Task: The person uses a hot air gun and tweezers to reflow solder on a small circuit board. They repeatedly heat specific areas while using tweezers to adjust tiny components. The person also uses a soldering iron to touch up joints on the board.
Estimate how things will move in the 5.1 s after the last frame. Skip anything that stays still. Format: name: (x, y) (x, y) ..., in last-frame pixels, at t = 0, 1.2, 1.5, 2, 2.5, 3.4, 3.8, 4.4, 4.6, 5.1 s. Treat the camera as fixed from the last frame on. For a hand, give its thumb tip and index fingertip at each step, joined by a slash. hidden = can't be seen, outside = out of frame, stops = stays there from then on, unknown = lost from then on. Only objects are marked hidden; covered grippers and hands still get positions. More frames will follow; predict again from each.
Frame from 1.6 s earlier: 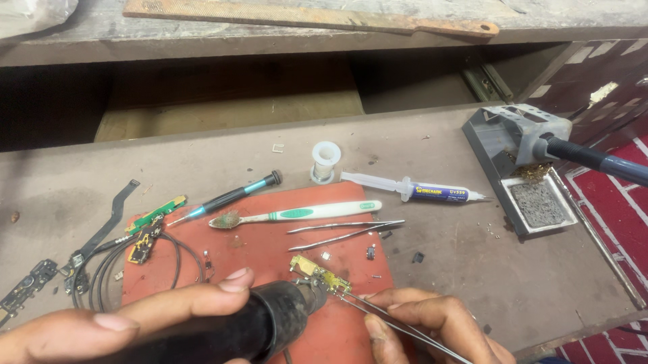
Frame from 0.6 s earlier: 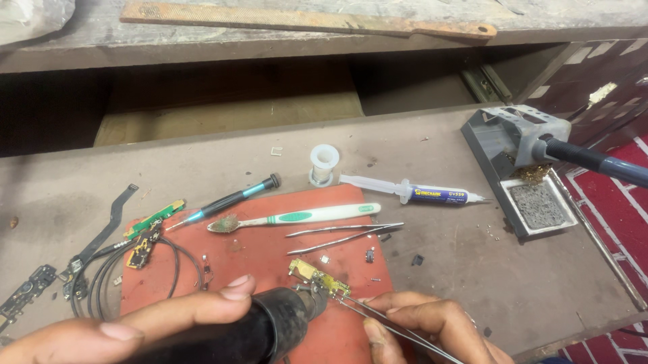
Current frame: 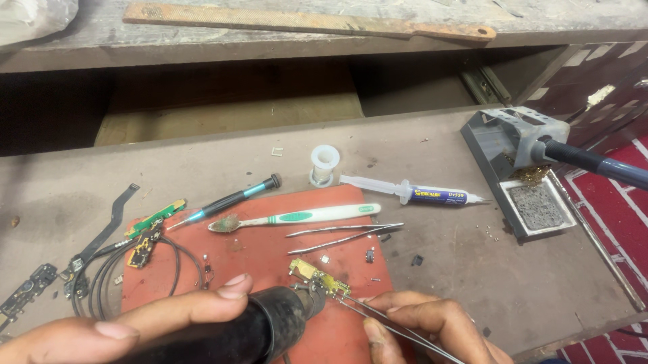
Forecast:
black hot air gun: (220, 337) (168, 331) (168, 335) (162, 330) (157, 331) (163, 327) (161, 329) (179, 332) (182, 336) (186, 338)
metal tweezers with perforated grip: (403, 331) (437, 315) (436, 315) (459, 299) (432, 279) (449, 257) (463, 280) (451, 319) (448, 316) (447, 314)
left hand: (128, 326)/(227, 313) (99, 312)/(166, 293) (94, 331)/(139, 305) (143, 346)/(159, 312) (183, 360)/(142, 310) (180, 351)/(148, 311) (170, 363)/(135, 309) (113, 353)/(131, 319) (99, 326)/(147, 306) (101, 333)/(148, 307)
right hand: (377, 314)/(399, 323) (410, 306)/(434, 299) (405, 301)/(427, 296) (423, 287)/(448, 282) (396, 274)/(409, 264) (415, 254)/(425, 242) (426, 272)/(443, 266) (417, 305)/(437, 303) stops

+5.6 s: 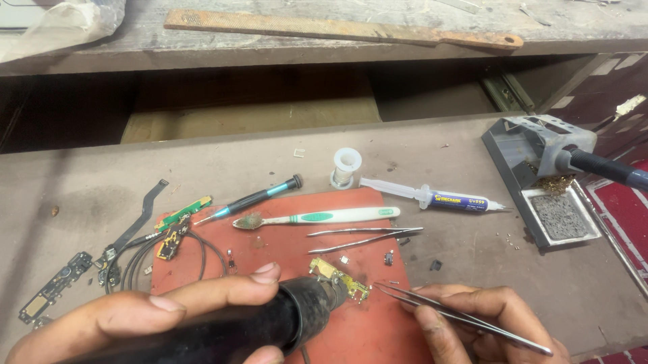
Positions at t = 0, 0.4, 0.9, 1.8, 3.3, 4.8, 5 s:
black hot air gun: (217, 331) (214, 329) (211, 326) (210, 327) (207, 324) stops
metal tweezers with perforated grip: (463, 317) (461, 308) (457, 308) (461, 313) (458, 321) (460, 305) (458, 306)
left hand: (147, 337)/(180, 309) (152, 342)/(180, 312) (141, 309)/(210, 290) (140, 304)/(231, 286) (147, 348)/(167, 306) (135, 300)/(233, 288) (130, 300)/(237, 289)
right hand: (434, 305)/(448, 306) (433, 296)/(454, 294) (426, 298)/(446, 297) (433, 305)/(451, 302) (428, 304)/(449, 308) (430, 292)/(447, 293) (428, 293)/(446, 294)

